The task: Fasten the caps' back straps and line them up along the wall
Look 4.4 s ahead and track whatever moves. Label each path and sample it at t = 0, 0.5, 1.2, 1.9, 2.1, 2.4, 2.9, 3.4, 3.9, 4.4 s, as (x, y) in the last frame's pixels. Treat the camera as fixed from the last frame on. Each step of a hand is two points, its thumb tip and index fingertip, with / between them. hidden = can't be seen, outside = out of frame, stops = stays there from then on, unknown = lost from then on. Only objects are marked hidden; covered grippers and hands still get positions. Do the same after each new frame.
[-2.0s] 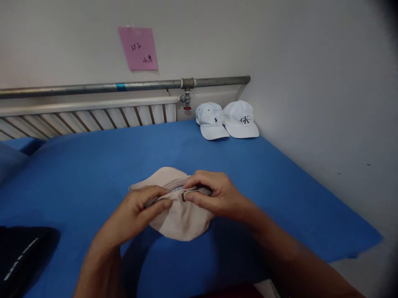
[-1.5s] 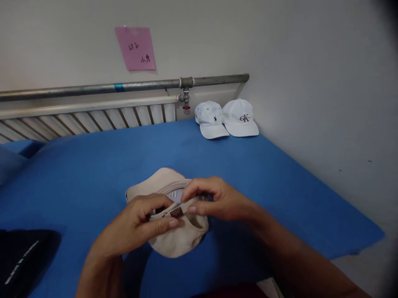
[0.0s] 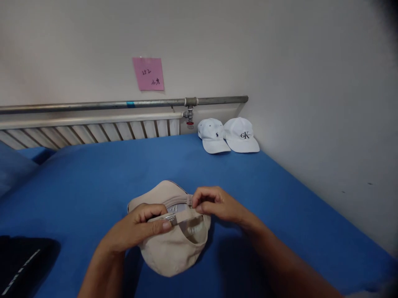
beige baseball cap: (171, 231) (171, 232) (170, 232) (170, 233) (170, 233) (170, 233) (171, 232) (179, 223) (178, 222) (181, 233)
left hand: (171, 222)/(160, 232) (173, 222)/(162, 231) (174, 221)/(164, 230) (174, 221)/(168, 228) (174, 221)/(169, 229) (175, 224)/(167, 232) (176, 238)/(175, 233) (159, 226)/(163, 220) (153, 219)/(160, 221) (153, 222)/(154, 225)
right hand: (198, 210)/(194, 209) (197, 210)/(197, 207) (196, 211)/(198, 208) (195, 210)/(199, 209) (195, 211)/(199, 209) (194, 208)/(193, 209) (193, 222)/(183, 228) (194, 203)/(191, 201) (196, 210)/(198, 207) (205, 209)/(207, 199)

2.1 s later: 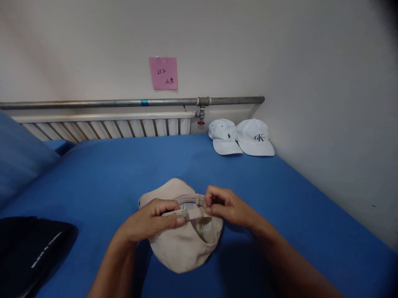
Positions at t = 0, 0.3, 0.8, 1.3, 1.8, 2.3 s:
beige baseball cap: (181, 229) (181, 229) (184, 228) (190, 221) (189, 220) (194, 230)
left hand: (186, 218)/(180, 226) (187, 221)/(179, 228) (188, 235)/(187, 230) (171, 222)/(174, 216) (165, 214)/(171, 216) (166, 217)/(167, 220)
right hand: (207, 210)/(210, 209) (206, 207)/(205, 208) (205, 221)/(195, 226) (207, 202)/(203, 200) (208, 210)/(210, 207) (219, 209)/(221, 199)

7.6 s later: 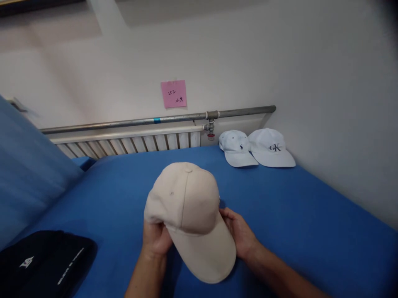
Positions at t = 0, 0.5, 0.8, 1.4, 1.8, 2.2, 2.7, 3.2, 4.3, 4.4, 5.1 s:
beige baseball cap: (192, 217) (195, 215) (189, 221) (170, 206) (189, 183) (207, 151) (209, 155) (208, 155) stops
left hand: (160, 199)/(165, 191) (156, 195)/(161, 185) (149, 197)/(157, 189) (136, 196)/(136, 181) (155, 190)/(171, 185) (179, 189)/(188, 190) (187, 193)/(191, 193) (193, 196)/(194, 195) (197, 198)/(197, 197) (198, 199)/(197, 197) (184, 202)/(184, 194)
right hand: (215, 210)/(211, 210) (216, 209)/(210, 210) (213, 211)/(210, 213) (214, 217)/(210, 214) (221, 194)/(220, 190) (219, 162)/(221, 162) (220, 166)/(223, 167) (216, 174)/(213, 168) (212, 171)/(207, 166) (213, 171)/(208, 167) (212, 177)/(209, 174)

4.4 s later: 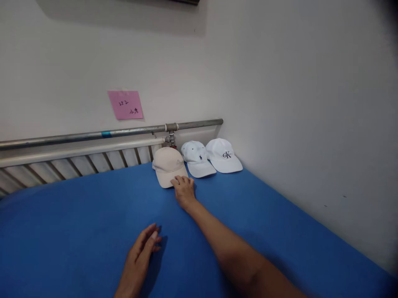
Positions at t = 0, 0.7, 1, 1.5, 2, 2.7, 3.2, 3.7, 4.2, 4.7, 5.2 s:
left hand: (156, 229)/(157, 224) (140, 236)/(140, 226) (86, 275)/(83, 270) outside outside (123, 234)/(124, 233) (128, 256)/(133, 236) (130, 288)/(130, 287) (124, 283)/(129, 271) (146, 276)/(148, 269) (152, 273)/(150, 266)
right hand: (176, 186)/(171, 182) (174, 194)/(171, 191) (175, 201)/(171, 200) (179, 201)/(174, 200) (184, 207)/(180, 207) (198, 243)/(187, 243) (188, 232)/(187, 238) (190, 240)/(183, 239) outside (171, 266)/(168, 278) (170, 267)/(169, 276)

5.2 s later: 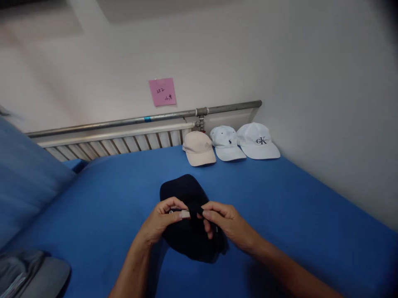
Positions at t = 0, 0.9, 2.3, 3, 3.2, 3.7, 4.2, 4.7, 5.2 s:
right hand: (201, 211)/(200, 218) (200, 217)/(198, 220) (199, 220)/(199, 225) (199, 217)/(197, 221) (199, 219)/(196, 220) (199, 220)/(196, 222) (198, 221)/(197, 224) (200, 223)/(199, 221) (201, 224)/(201, 217)

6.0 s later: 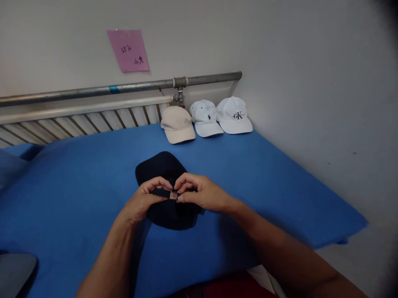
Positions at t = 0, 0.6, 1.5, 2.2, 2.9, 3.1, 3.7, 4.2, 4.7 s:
left hand: (170, 197)/(169, 188) (170, 197)/(168, 189) (156, 179)/(162, 192) (169, 201)/(162, 199) (166, 205)/(158, 203) (163, 201)/(156, 203) (165, 207)/(168, 194) (163, 203)/(166, 196) (167, 195)/(166, 186)
right hand: (179, 198)/(177, 189) (180, 195)/(180, 189) (171, 202)/(172, 198) (172, 203)/(174, 197) (171, 203)/(176, 210) (173, 199)/(180, 206) (175, 203)/(175, 203) (173, 203)/(174, 200) (174, 196)/(174, 196)

